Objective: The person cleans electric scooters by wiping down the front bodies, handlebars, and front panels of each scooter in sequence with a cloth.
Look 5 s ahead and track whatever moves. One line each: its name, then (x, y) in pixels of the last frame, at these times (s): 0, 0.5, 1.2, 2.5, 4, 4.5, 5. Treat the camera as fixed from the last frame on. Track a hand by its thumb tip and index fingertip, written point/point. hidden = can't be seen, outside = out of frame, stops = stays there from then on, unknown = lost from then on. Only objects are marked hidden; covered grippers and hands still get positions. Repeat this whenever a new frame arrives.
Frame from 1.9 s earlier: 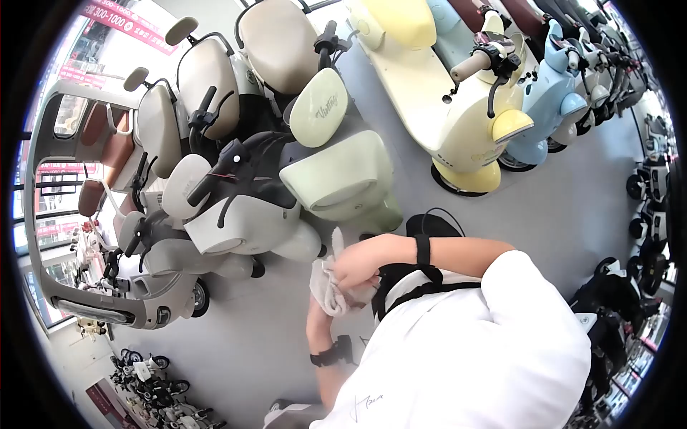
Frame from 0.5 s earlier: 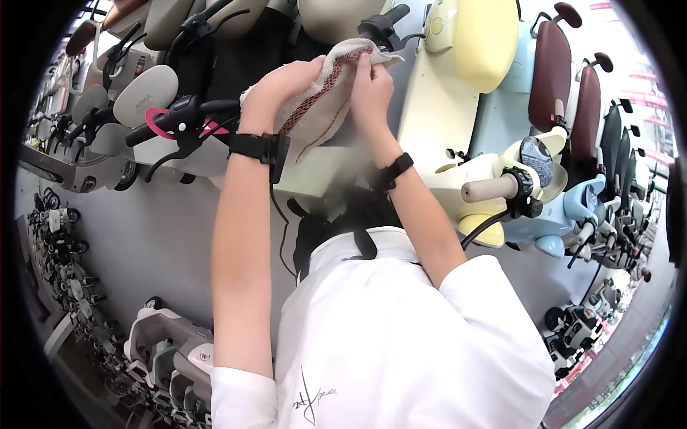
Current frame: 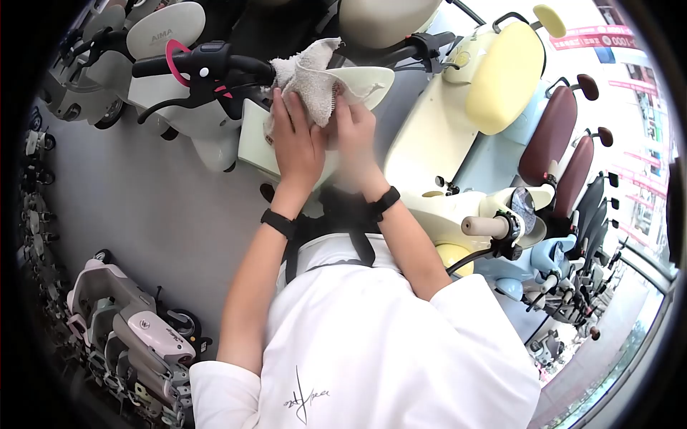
beige cleaning cloth with red stripe: (311, 86) (288, 136) (246, 129) (293, 134) (332, 196) (336, 192) (335, 188)
left hand: (317, 122)/(293, 90) (309, 198)/(300, 170) (244, 140)/(241, 136) (294, 168)/(290, 141) (299, 197)/(321, 188) (309, 202)/(314, 193) (303, 205)/(318, 202)
right hand: (339, 98)/(329, 99) (324, 139)/(330, 154) (261, 145)/(261, 161) (305, 169)/(320, 147) (309, 198)/(317, 191) (318, 188)/(329, 185) (331, 188)/(339, 183)

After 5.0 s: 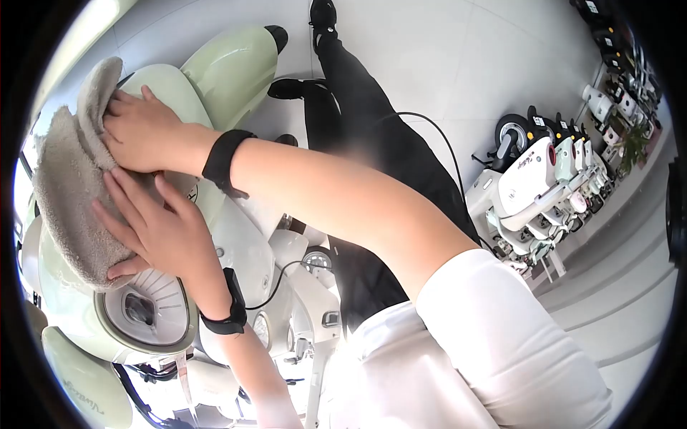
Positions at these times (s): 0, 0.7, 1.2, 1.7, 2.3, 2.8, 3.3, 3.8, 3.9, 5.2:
beige cleaning cloth with red stripe: (81, 182) (186, 202) (133, 174) (148, 135) (211, 84) (210, 76) (210, 70) (217, 83) (222, 90) (234, 127)
left hand: (155, 180)/(123, 165) (249, 213)/(214, 215) (214, 171)/(192, 168) (244, 166)/(219, 166) (259, 108)/(228, 104) unknown
right hand: (105, 146)/(100, 127) (209, 223)/(198, 216) (116, 166)/(104, 148) (150, 157)/(133, 138) (211, 68)/(206, 66) unknown

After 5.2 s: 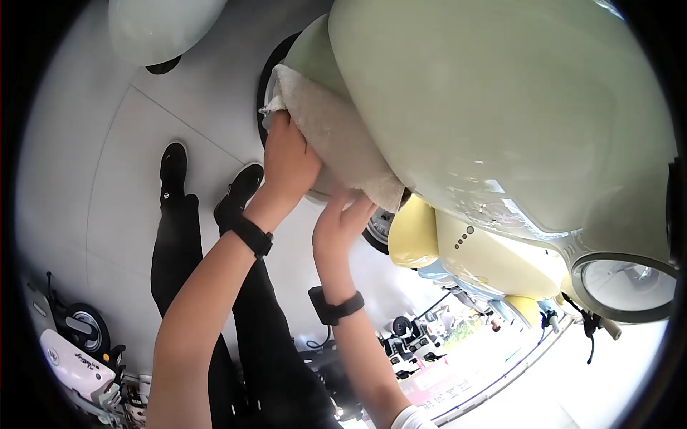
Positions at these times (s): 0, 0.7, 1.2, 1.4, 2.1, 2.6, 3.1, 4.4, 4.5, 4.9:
beige cleaning cloth with red stripe: (335, 139) (349, 130) hidden hidden hidden hidden hidden hidden hidden hidden
left hand: (324, 121)/(319, 91) (341, 142)/(345, 117) unknown
right hand: (345, 184)/(360, 171) (315, 175)/(357, 170) outside unknown

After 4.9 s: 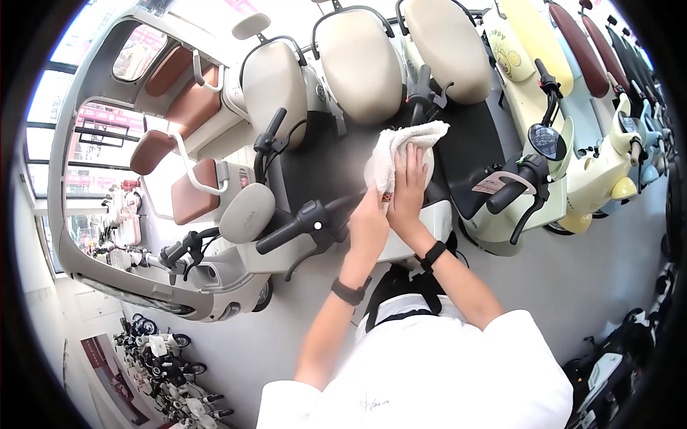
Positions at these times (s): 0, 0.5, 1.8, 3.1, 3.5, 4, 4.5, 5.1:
beige cleaning cloth with red stripe: (395, 156) (302, 235) (402, 273) (399, 299) (386, 265) (407, 239) (430, 219) (422, 226)
left hand: (381, 196)/(379, 185) (309, 259)/(301, 246) (411, 302)/(408, 299) (387, 301)/(391, 306) (353, 269)/(358, 267) (401, 262)/(405, 246) (427, 243)/(433, 225) (392, 255)/(396, 237)
right hand: (390, 181)/(401, 151) (301, 233)/(291, 204) (417, 299)/(423, 297) (413, 297)/(412, 299) (446, 267)/(444, 267) (436, 240)/(442, 232) (445, 216)/(448, 204) (423, 237)/(430, 227)

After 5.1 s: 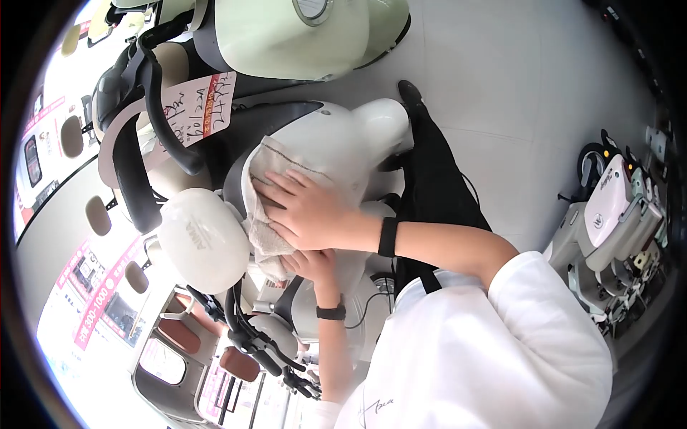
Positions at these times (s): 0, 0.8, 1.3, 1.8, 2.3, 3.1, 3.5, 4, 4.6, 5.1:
beige cleaning cloth with red stripe: (277, 204) (275, 198) (298, 215) (316, 172) (328, 154) (327, 161) (368, 167) (346, 196) (353, 201) (358, 203)
left hand: (321, 233)/(293, 231) (315, 215)/(297, 200) (332, 238)/(298, 231) (364, 168)/(330, 154) (368, 169)/(352, 148) (376, 198)/(367, 185) (370, 202)/(365, 191) (345, 213)/(331, 222) (334, 214)/(324, 224) (342, 210)/(336, 210)
right hand: (276, 226)/(266, 209) (293, 180)/(284, 167) (327, 227)/(340, 194) (326, 135)/(320, 119) (307, 124)/(297, 121) (323, 167)/(312, 137) (353, 168)/(343, 158) (362, 184)/(349, 177) (369, 182)/(358, 168) (364, 203)/(353, 187)

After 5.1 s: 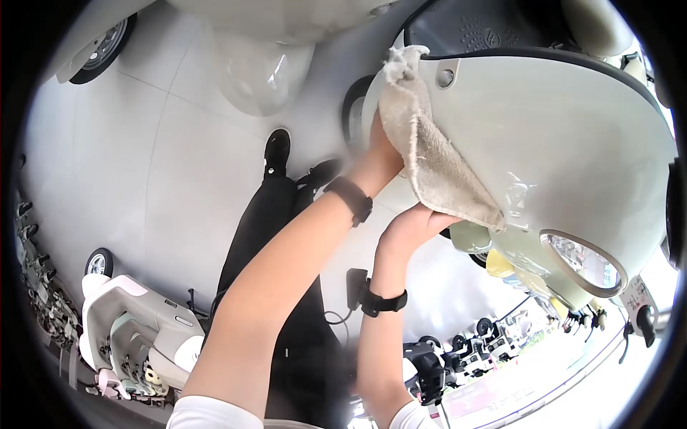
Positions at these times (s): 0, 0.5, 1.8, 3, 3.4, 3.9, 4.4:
beige cleaning cloth with red stripe: (429, 150) (459, 152) (429, 202) (433, 195) (435, 200) (425, 191) hidden
left hand: (444, 112)/(431, 83) (469, 112)/(466, 74) (408, 195)/(406, 177) (422, 199)/(428, 188) (436, 208)/(450, 196) (409, 194)/(436, 186) unknown
right hand: (444, 185)/(473, 186) (466, 178)/(497, 191) (446, 226)/(449, 221) (460, 192)/(461, 179) (451, 194)/(448, 180) (447, 185)/(449, 179) unknown

